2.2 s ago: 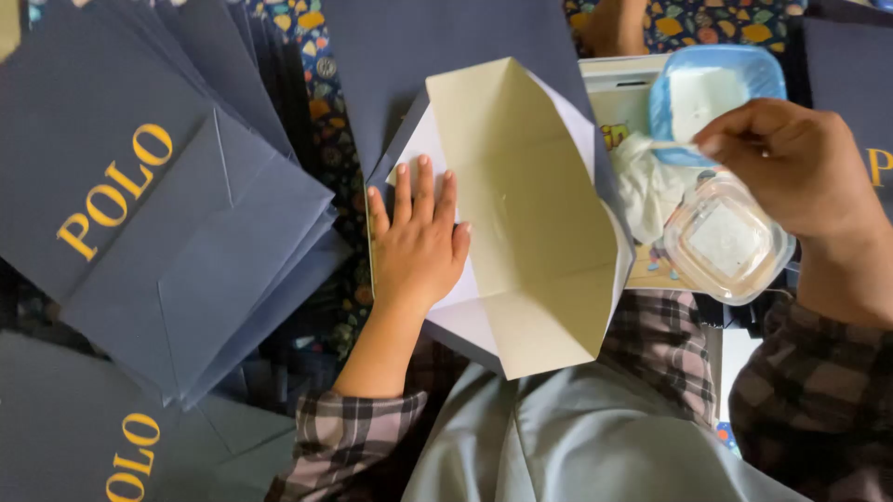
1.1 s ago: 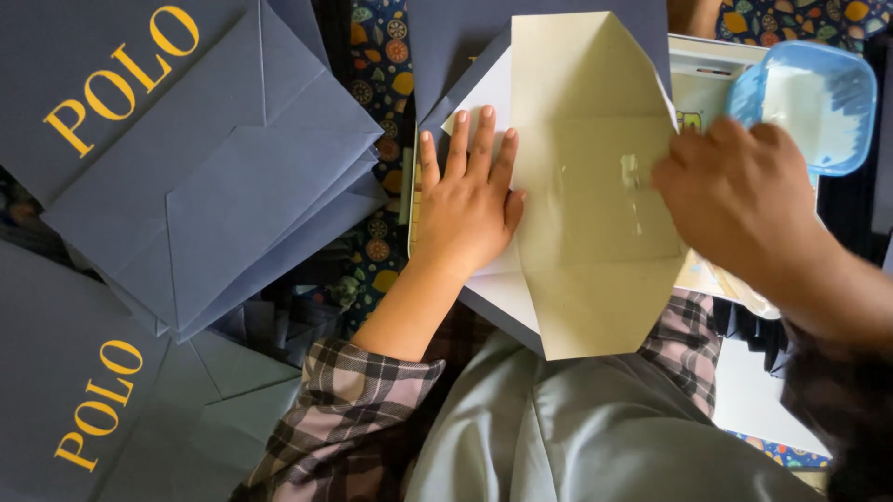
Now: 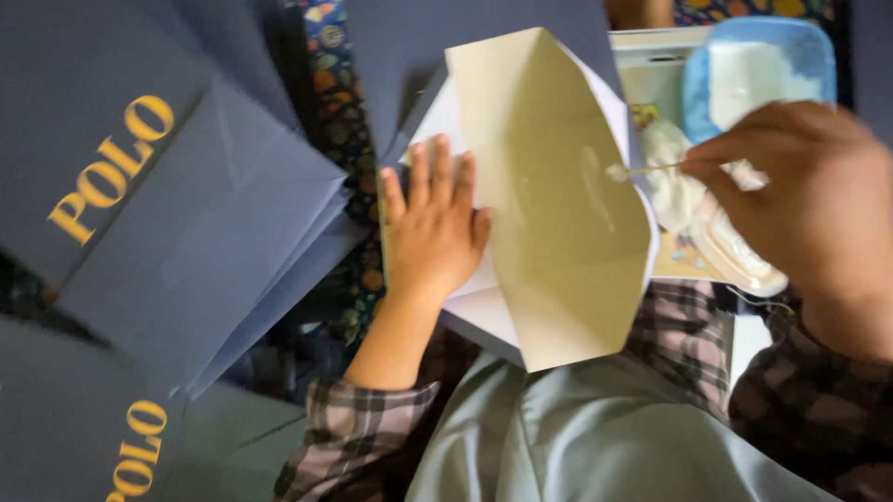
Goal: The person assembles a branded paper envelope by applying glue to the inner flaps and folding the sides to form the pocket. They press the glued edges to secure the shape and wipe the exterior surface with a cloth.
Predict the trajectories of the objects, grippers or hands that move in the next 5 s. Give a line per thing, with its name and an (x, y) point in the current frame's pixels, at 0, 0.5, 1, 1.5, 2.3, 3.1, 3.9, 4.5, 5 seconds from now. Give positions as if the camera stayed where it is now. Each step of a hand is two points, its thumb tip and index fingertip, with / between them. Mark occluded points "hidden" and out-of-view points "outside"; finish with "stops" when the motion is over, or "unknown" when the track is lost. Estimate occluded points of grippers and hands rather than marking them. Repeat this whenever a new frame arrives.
navy POLO paper bag: (502, 132) (505, 127) (504, 132) (499, 130) (510, 133) (499, 147) (508, 141) (503, 153) (505, 152)
thin glue applicator stick: (656, 167) (765, 205) (788, 205) (788, 205) (788, 205) (805, 211) (795, 160) (619, 82) (575, 56)
left hand: (487, 212)/(469, 155) (486, 211)/(468, 155) (488, 212)/(469, 153) (488, 209)/(470, 153) (496, 209)/(475, 151) (491, 223)/(468, 161) (488, 191)/(518, 135) (542, 166)/(545, 122) (551, 185)/(559, 119)
right hand: (688, 156)/(696, 153) (800, 211)/(803, 209) (596, 187)/(596, 134) (550, 210)/(571, 123) (554, 202)/(576, 120) (794, 219)/(797, 207) (803, 190)/(808, 179) (647, 76)/(660, 105) (598, 40)/(610, 64)

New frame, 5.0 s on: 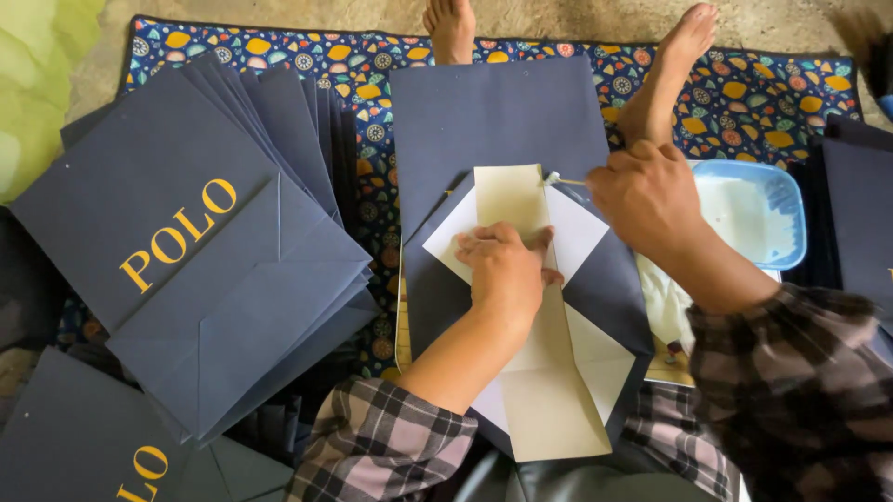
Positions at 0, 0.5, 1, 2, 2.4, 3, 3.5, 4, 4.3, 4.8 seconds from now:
thin glue applicator stick: (575, 183) (640, 224) (562, 176) (479, 186) (431, 248) (441, 222) (474, 188) (504, 179) (509, 179) (545, 171)
left hand: (555, 280)/(563, 226) (555, 280)/(556, 227) (556, 285)/(533, 233) (544, 329)/(513, 245) (543, 324)/(502, 249) (539, 320)/(504, 251) stops
right hand: (596, 170)/(607, 188) (671, 212)/(684, 234) (571, 159)/(596, 179) (511, 183)/(519, 195) (461, 247)/(471, 254) (467, 226)/(476, 224) (503, 190)/(509, 193) (536, 181)/(533, 182) (538, 178)/(535, 174) (574, 173)/(571, 172)

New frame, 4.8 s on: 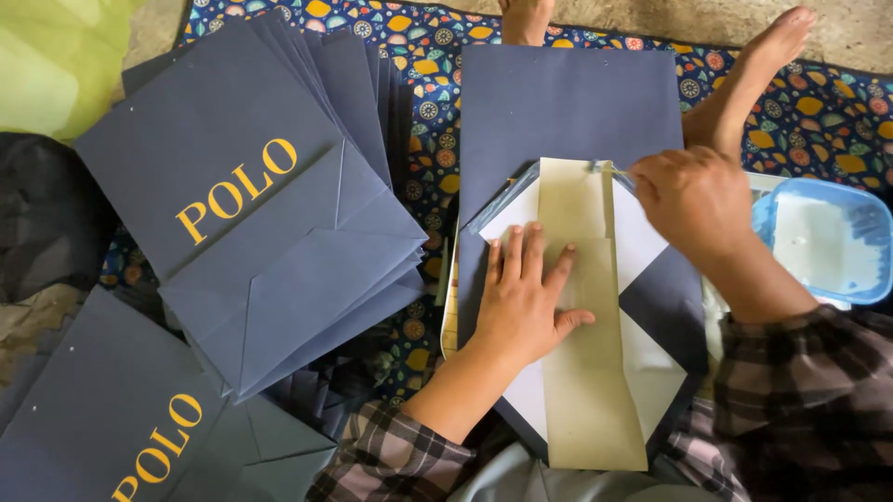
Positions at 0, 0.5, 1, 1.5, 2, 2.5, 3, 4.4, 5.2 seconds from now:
thin glue applicator stick: (618, 170) (574, 170) (851, 228) (849, 238) (822, 222) (620, 171) (571, 169) (801, 306) (811, 348)
left hand: (596, 318)/(570, 246) (589, 316)/(571, 248) (601, 318)/(579, 252) (597, 322)/(576, 253) (594, 319)/(573, 253) (592, 324)/(571, 253) (591, 324)/(570, 252) (581, 317)/(565, 250) (517, 279)/(512, 197)
right hand: (646, 176)/(643, 174) (599, 173)/(605, 181) outside/(881, 235) outside/(874, 252) (849, 238)/(842, 236) (638, 174)/(638, 171) (587, 171)/(587, 171) (831, 324)/(833, 324) (719, 311)/(727, 284)

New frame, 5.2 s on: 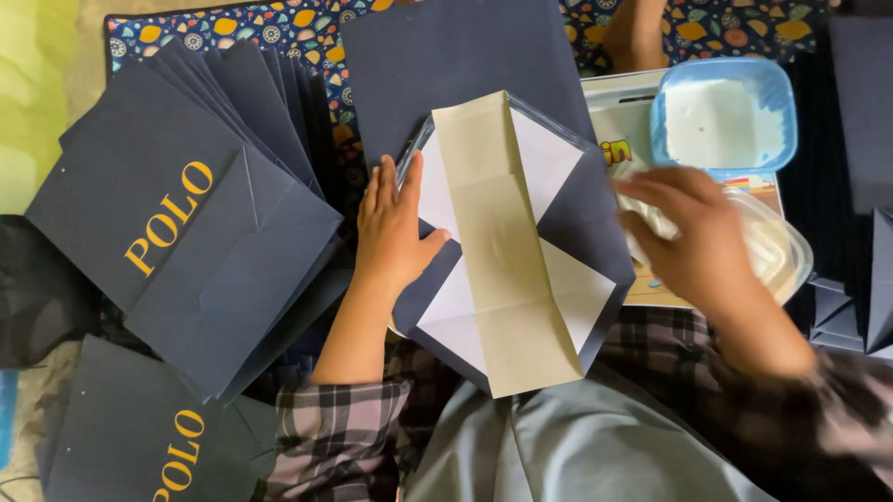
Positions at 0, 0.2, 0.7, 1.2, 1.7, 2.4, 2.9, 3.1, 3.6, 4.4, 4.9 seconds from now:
left hand: (444, 232)/(414, 154) (445, 238)/(401, 150) (445, 238)/(389, 149) (445, 238)/(394, 161) (495, 250)/(486, 209) (500, 246)/(485, 201) (497, 245)/(485, 196) (497, 244)/(486, 196) (496, 240)/(487, 197) (495, 237)/(489, 184) (499, 194)/(486, 183)
right hand: (621, 212)/(617, 183) (555, 183)/(549, 110) (556, 187)/(561, 129) (546, 213)/(553, 173) (545, 329)/(548, 304) (542, 323)/(549, 293) (538, 291)/(536, 290) (540, 296)/(539, 290) (539, 298)/(533, 293) (552, 320)/(587, 276) (557, 298)/(591, 282)

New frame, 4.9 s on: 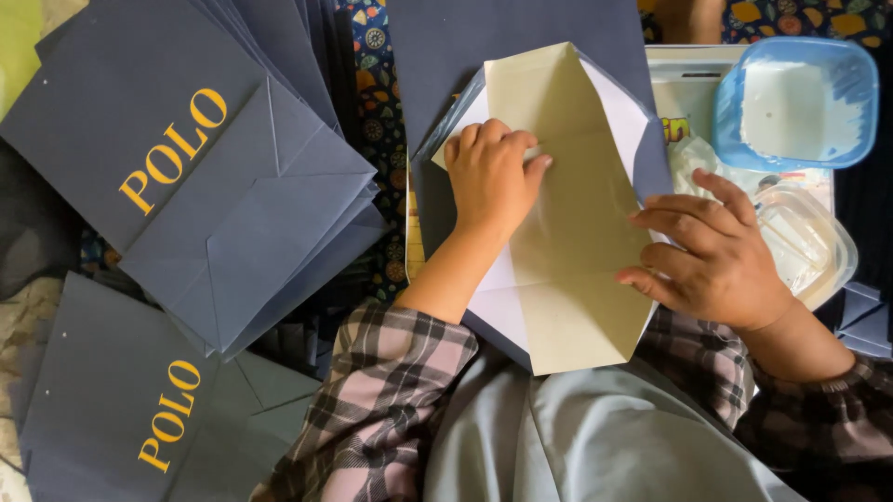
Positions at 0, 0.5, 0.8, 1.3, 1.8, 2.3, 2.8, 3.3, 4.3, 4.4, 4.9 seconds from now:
left hand: (545, 160)/(533, 146) (535, 145)/(531, 149) (532, 144)/(531, 150) (531, 142)/(531, 149) (533, 143)/(530, 145) (534, 142)/(526, 145) (533, 139)/(527, 144) (484, 150)/(506, 107) (464, 148)/(483, 135) (465, 163)/(486, 147) (490, 204)/(490, 192)
right hand: (613, 276)/(651, 262) (606, 274)/(649, 264) (605, 276)/(647, 265) (603, 276)/(641, 267) (601, 279)/(640, 268) (602, 280)/(639, 269) (627, 228)/(625, 223) (608, 239)/(608, 232) (595, 197)/(597, 193) (652, 157)/(657, 142) (597, 214)/(588, 186)

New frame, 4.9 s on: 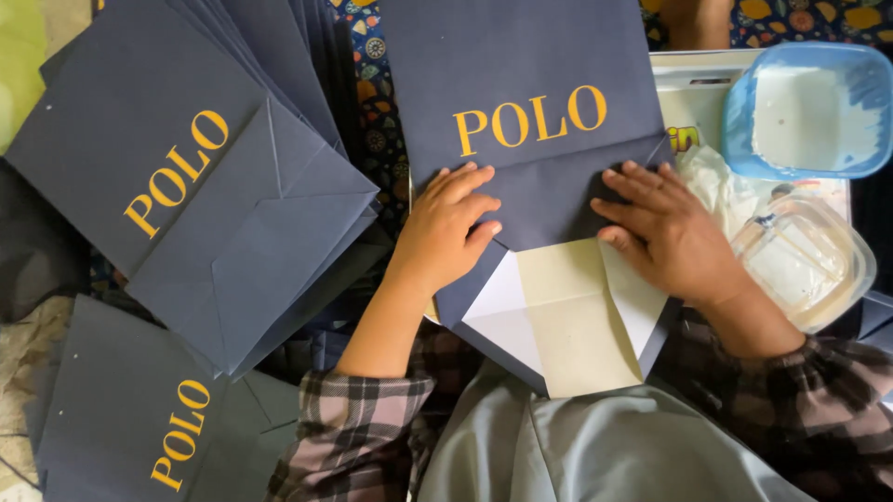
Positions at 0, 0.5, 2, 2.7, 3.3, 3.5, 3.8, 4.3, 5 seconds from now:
navy POLO paper bag: (537, 160) (539, 157) (541, 156) (539, 159) (526, 154) (525, 155) (522, 148) stops
thin glue applicator stick: (795, 251) (795, 251) (795, 251) (795, 251) (808, 251) (798, 240) (855, 197) (783, 125) (763, 215)
left hand: (495, 223)/(494, 211) (517, 227)/(522, 195) (547, 245)/(538, 183) (537, 232)/(538, 182) (525, 224)/(527, 170) (532, 229)/(562, 186) (582, 233)/(554, 178) (609, 258)/(570, 174) (610, 256)/(572, 173)
right hand: (603, 233)/(594, 204) (527, 221)/(537, 161) (545, 280)/(556, 208) (583, 260)/(608, 181) (804, 263)/(818, 248) (801, 241)/(808, 240) (862, 199)/(870, 194) (816, 117)/(805, 129) (789, 227)/(783, 225)

